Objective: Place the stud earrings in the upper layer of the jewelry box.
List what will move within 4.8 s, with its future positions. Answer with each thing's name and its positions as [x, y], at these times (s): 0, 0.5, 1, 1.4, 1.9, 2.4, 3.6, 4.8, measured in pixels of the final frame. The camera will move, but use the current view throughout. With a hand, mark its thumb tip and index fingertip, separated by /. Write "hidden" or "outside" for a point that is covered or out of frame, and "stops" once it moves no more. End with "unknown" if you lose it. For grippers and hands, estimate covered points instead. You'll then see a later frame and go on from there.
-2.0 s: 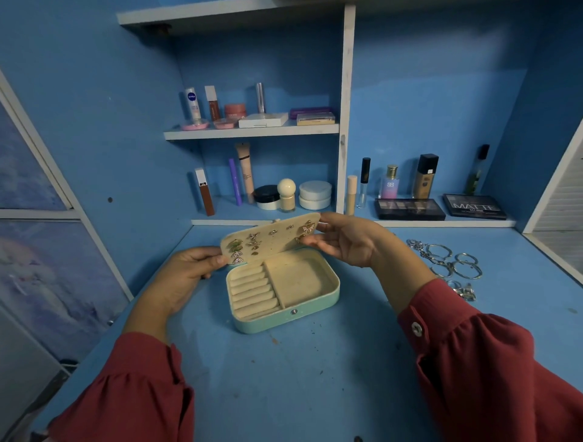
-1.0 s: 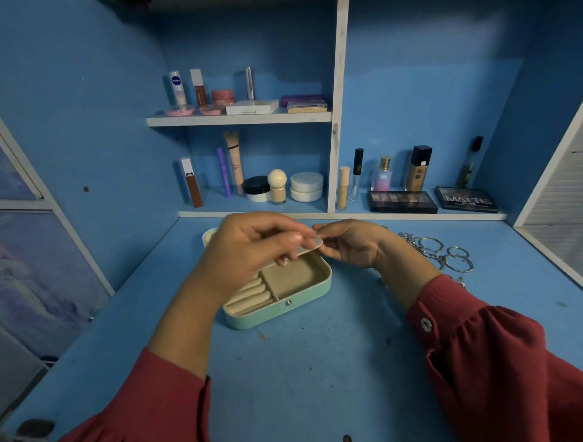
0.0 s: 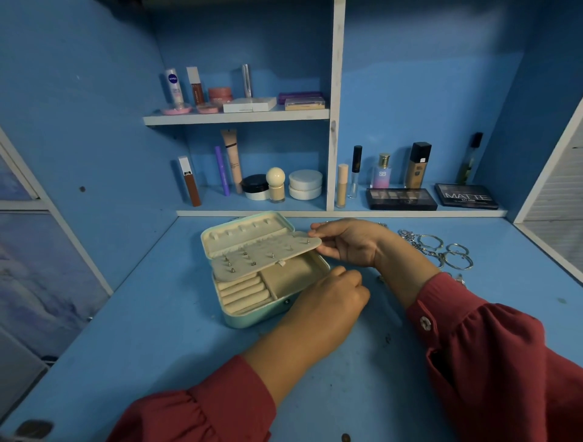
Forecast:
left hand: [334, 303]/[352, 303] [342, 306]/[356, 294] [332, 312]/[350, 306] [345, 313]/[357, 299] [342, 294]/[349, 291] [338, 250]/[338, 251] [290, 232]/[294, 222] [289, 231]/[291, 220]

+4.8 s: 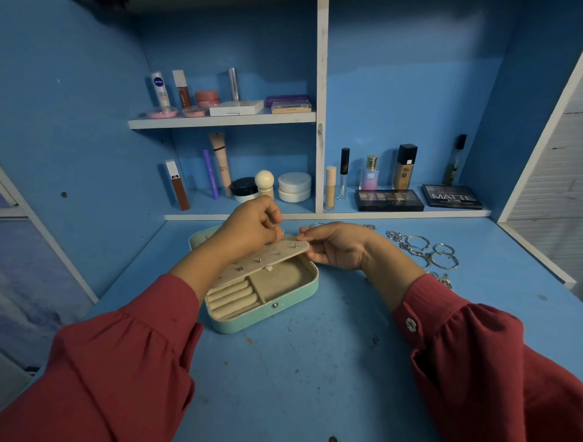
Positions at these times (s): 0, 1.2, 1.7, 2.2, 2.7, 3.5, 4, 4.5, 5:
mint green jewelry box with hinged earring panel: [259, 275] [258, 275] [258, 275] [258, 274] [258, 275] [256, 273] [256, 272] [254, 266] [255, 263]
left hand: [278, 234]/[279, 222] [281, 234]/[285, 237] [283, 234]/[285, 238] [279, 232]/[284, 237] [282, 233]/[285, 239] [259, 225]/[277, 225] [203, 258]/[224, 242] [206, 239]/[215, 233] [205, 231]/[213, 222]
right hand: [297, 239]/[300, 232] [297, 239]/[301, 232] [298, 240]/[301, 231] [297, 240]/[301, 231] [299, 242]/[301, 230] [300, 236]/[291, 226] [293, 233]/[284, 230] [291, 217]/[287, 221] [298, 222]/[291, 222]

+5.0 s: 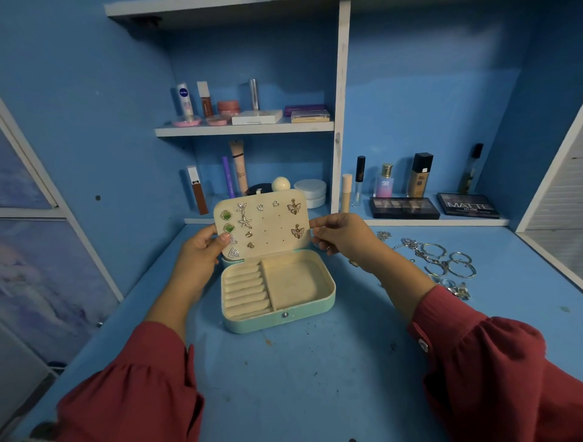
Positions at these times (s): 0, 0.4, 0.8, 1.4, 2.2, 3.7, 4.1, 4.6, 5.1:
small gold stud earring: [382, 284] [382, 284] [382, 284] [341, 255] [288, 217] [279, 219] [279, 218] [282, 230] hidden
left hand: [225, 234]/[233, 226] [225, 234]/[232, 225] [226, 234]/[232, 225] [226, 235]/[233, 226] [227, 238]/[234, 228] [227, 238]/[235, 229] [227, 239]/[235, 231] [228, 253]/[237, 242] [218, 257]/[243, 250]
right hand: [315, 228]/[308, 227] [334, 235]/[329, 238] [380, 276]/[376, 274] [345, 281]/[339, 284] [294, 226]/[291, 221] [281, 218]/[304, 213] [295, 221]/[290, 220] [306, 211]/[304, 220] [314, 240]/[313, 242]

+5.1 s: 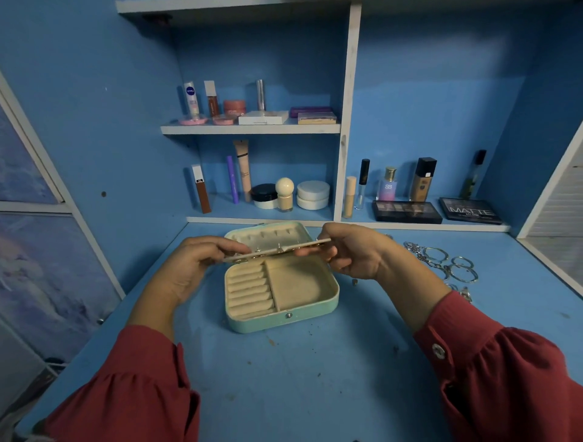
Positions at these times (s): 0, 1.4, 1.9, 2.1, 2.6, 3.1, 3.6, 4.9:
left hand: [222, 256]/[247, 250] [340, 349]/[359, 339] [342, 325]/[360, 319] [346, 270]/[352, 267] [290, 244]/[298, 232] [294, 252]/[302, 233] [294, 255]/[300, 238] [293, 257]/[291, 240]
right hand: [318, 241]/[319, 244] [319, 254]/[333, 248] [320, 255]/[332, 250] [315, 254]/[328, 250] [319, 255]/[326, 248] stops

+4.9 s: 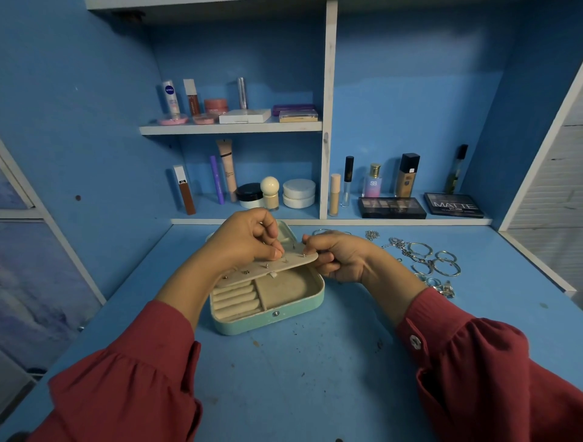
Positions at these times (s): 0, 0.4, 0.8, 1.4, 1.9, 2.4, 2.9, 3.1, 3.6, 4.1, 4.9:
left hand: [276, 257]/[274, 239] [281, 255]/[289, 241] [279, 251]/[285, 242] [281, 250]/[283, 236] [283, 249]/[295, 250] [285, 243]/[287, 241] [276, 249]/[282, 247] [271, 249]/[280, 244] [274, 246]/[284, 245] [278, 250]/[277, 238] [279, 244]/[290, 244]

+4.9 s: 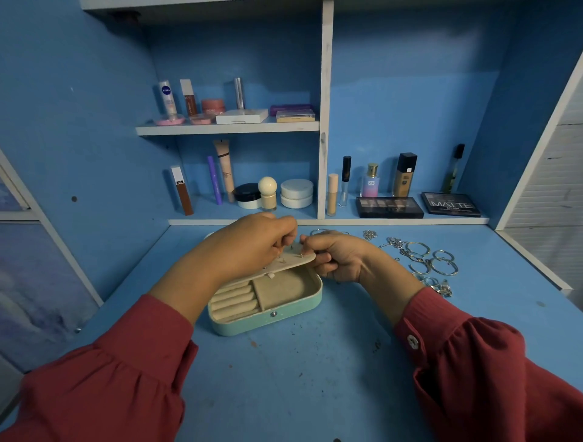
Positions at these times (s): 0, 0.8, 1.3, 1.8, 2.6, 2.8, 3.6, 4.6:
left hand: [276, 244]/[288, 244] [282, 245]/[292, 249] [278, 250]/[285, 243] [278, 246]/[279, 235] [276, 247]/[283, 242] [277, 248]/[282, 250] [275, 253]/[277, 258] [279, 255]/[280, 260]

